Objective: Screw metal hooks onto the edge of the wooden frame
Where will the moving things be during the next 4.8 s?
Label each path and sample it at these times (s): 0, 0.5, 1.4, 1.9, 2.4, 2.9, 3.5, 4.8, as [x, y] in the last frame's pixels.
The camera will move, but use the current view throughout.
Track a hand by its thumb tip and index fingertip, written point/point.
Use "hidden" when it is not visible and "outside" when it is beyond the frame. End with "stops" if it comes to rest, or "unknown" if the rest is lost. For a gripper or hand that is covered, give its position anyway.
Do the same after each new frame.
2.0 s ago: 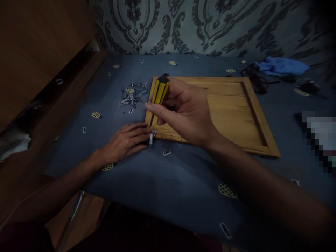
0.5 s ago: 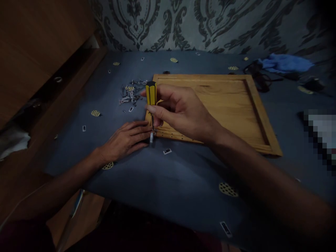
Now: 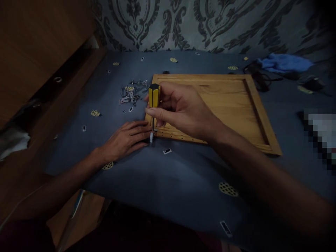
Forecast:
yellow and black screwdriver: [153, 104] [160, 97] [155, 102] [154, 106] [152, 109] [154, 104] [157, 99] [156, 105]
right hand: [140, 114]/[153, 109] [140, 105]/[155, 105] [139, 110]/[155, 109] [143, 114]/[154, 111] [142, 115]/[157, 114] unknown

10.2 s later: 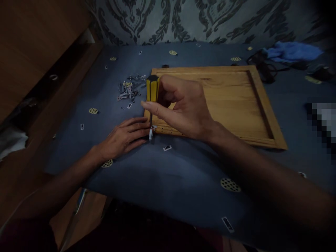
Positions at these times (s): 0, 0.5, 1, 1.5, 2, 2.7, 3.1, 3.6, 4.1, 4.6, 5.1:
yellow and black screwdriver: [152, 97] [153, 96] [153, 96] [152, 99] [158, 89] [154, 98] [156, 97] [163, 89] [158, 96] [154, 100] [155, 98]
right hand: [135, 102]/[156, 104] [137, 102]/[161, 103] [138, 103]/[159, 102] [138, 108]/[156, 107] [137, 97]/[163, 96] [136, 109]/[154, 105] [140, 107]/[154, 106] [136, 95]/[169, 95] [135, 104]/[159, 100] [141, 113]/[158, 110] [138, 108]/[156, 107]

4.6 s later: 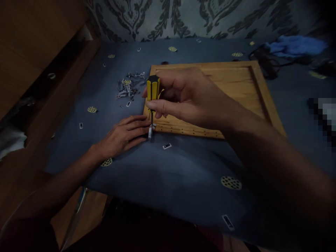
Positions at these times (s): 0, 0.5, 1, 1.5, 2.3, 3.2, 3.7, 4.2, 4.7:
yellow and black screwdriver: [152, 97] [154, 95] [161, 80] [154, 92] [152, 97] [156, 89] [153, 96] stops
right hand: [139, 110]/[157, 107] [136, 105]/[155, 105] [139, 86]/[174, 93] [134, 100]/[159, 100] [137, 109]/[155, 107] [134, 97]/[162, 96] [136, 103]/[156, 101] [135, 102]/[154, 100] unknown

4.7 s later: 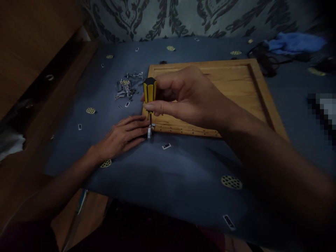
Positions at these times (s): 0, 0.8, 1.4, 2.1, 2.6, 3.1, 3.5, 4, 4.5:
yellow and black screwdriver: [151, 94] [152, 93] [151, 95] [152, 96] [156, 88] [153, 93] [148, 102] [150, 98] [150, 98]

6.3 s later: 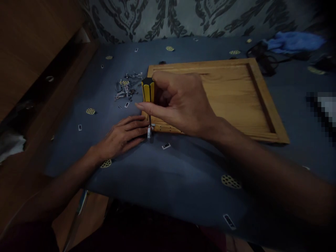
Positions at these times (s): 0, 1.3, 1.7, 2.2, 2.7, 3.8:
yellow and black screwdriver: [149, 99] [152, 94] [151, 95] [150, 96] [148, 100] [159, 97]
right hand: [135, 103]/[157, 102] [138, 96]/[156, 99] [137, 98]/[155, 99] [137, 99]/[154, 101] [135, 108]/[149, 111] [144, 103]/[159, 107]

